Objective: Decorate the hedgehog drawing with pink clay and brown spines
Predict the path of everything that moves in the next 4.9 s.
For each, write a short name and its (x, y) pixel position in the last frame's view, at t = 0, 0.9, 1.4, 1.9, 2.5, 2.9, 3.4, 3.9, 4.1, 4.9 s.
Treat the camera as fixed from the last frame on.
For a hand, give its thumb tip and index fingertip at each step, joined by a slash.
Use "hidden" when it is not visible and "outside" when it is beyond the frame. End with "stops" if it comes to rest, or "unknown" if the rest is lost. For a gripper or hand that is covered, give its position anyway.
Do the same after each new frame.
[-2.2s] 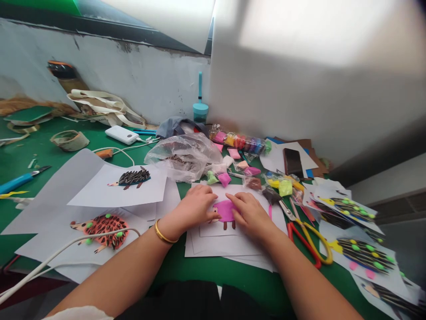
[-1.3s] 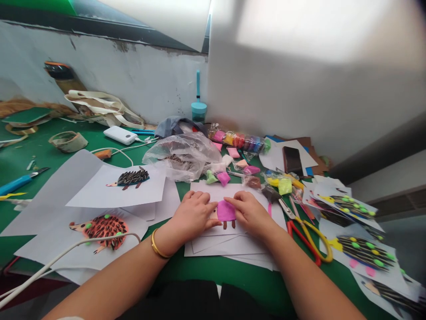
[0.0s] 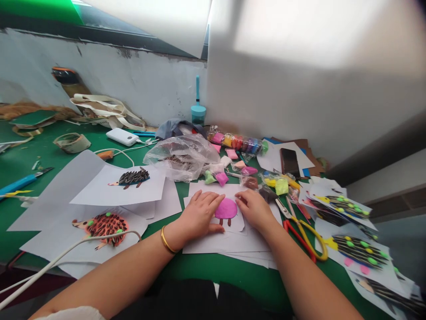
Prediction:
left hand: (223, 231)/(225, 197) (228, 202)/(220, 205) (227, 202)/(221, 207) (228, 200)/(221, 205) (227, 212)/(222, 209) (227, 210)/(222, 209) (228, 208)/(220, 208) (226, 211)/(220, 208) (225, 211)/(221, 206) (226, 210)/(228, 198)
right hand: (238, 199)/(235, 197) (231, 200)/(228, 199) (227, 204)/(225, 206) (227, 204)/(226, 209) (227, 208)/(224, 207) (226, 209)/(223, 208) (227, 207)/(225, 211) (228, 204)/(227, 211) (225, 210)/(223, 206) (226, 209)/(224, 200)

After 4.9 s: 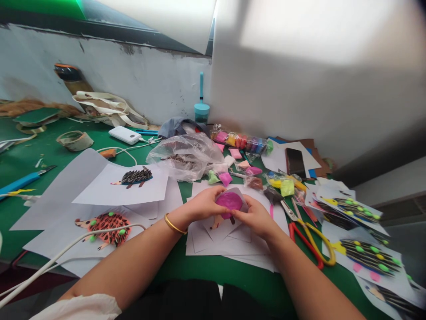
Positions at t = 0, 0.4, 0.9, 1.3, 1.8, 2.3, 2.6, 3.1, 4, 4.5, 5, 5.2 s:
left hand: (231, 211)/(232, 199) (227, 208)/(230, 195) (224, 205)/(227, 193) (226, 206)/(228, 196) (228, 209)/(230, 195) (226, 199)/(226, 186) (222, 196)/(223, 189) (225, 229)/(229, 205) (184, 162)/(180, 160) (195, 157)/(194, 151) (189, 154)/(190, 152) (191, 169)/(192, 169)
right hand: (230, 210)/(228, 201) (235, 204)/(230, 198) (234, 206)/(231, 200) (233, 208)/(230, 202) (231, 208)/(226, 199) (239, 201)/(236, 198) (246, 200)/(243, 199) stops

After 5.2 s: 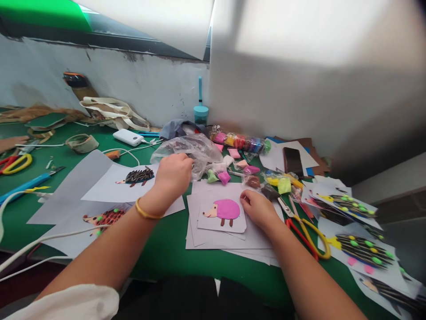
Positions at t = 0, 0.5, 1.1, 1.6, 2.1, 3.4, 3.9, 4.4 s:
left hand: (190, 168)/(191, 168) (196, 219)/(204, 213) (196, 220)/(203, 213) (213, 239)/(218, 232) (211, 239)/(217, 231) unknown

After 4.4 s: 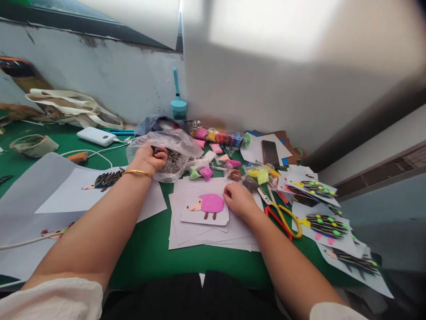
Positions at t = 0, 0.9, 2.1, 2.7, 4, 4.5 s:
handful of brown seed spines: (157, 152) (197, 194) (190, 187) stops
brown seed spine: hidden hidden (210, 190) (202, 199) stops
left hand: (160, 145)/(156, 144) (200, 178)/(201, 189) (197, 176)/(194, 184) stops
right hand: (227, 194)/(226, 197) (203, 196)/(204, 193) (212, 191)/(209, 190) (206, 197)/(203, 200) stops

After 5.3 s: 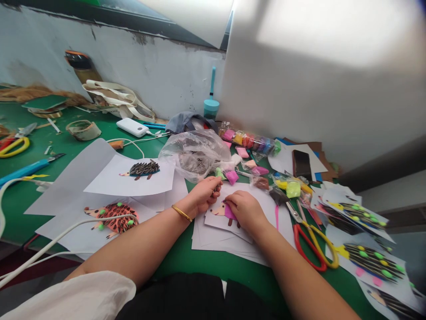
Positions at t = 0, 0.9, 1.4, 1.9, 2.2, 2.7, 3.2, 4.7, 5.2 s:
handful of brown seed spines: (217, 188) (218, 190) (219, 201) (214, 189) (213, 189) (213, 189) (214, 189) (215, 189) (223, 203)
brown seed spine: hidden hidden (231, 192) (236, 196) (235, 197) (233, 199) (230, 199) stops
left hand: (224, 176)/(221, 184) (226, 184)/(226, 185) (235, 191)/(231, 197) (222, 178)/(223, 182) (222, 177)/(222, 181) (221, 178)/(222, 181) (221, 177)/(223, 181) (222, 176)/(226, 183) (234, 185)/(232, 201)
right hand: (228, 200)/(225, 202) (235, 198)/(227, 192) (237, 193)/(233, 192) (239, 197)/(235, 193) (239, 199)/(233, 197) (236, 198)/(233, 199) (232, 199)/(228, 200) (235, 197)/(230, 193) (232, 197)/(226, 195)

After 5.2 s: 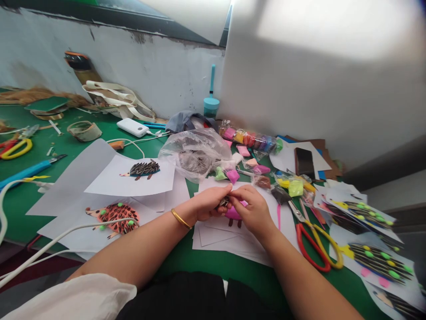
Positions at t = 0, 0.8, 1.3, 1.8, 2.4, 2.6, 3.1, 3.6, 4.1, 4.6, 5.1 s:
handful of brown seed spines: (224, 203) hidden hidden hidden hidden hidden hidden (223, 199) (222, 204) (214, 189) (214, 190)
brown seed spine: hidden hidden (243, 195) (236, 198) stops
left hand: (234, 184)/(233, 201) (221, 190)/(221, 193) (222, 198)/(222, 202) (223, 197)/(223, 201) (223, 197)/(224, 199) (223, 197)/(224, 200) (223, 194)/(225, 197) (232, 181)/(232, 200) (239, 193)/(230, 201) (225, 179)/(224, 183) (223, 180)/(223, 184)
right hand: (233, 196)/(227, 195) (249, 190)/(244, 181) (244, 198)/(240, 187) (239, 199)/(235, 199) (235, 199)/(229, 199) (234, 198)/(229, 199) (237, 199)/(229, 197) (233, 199)/(226, 191) (238, 194)/(236, 194) (245, 196)/(238, 190) (242, 198)/(238, 196)

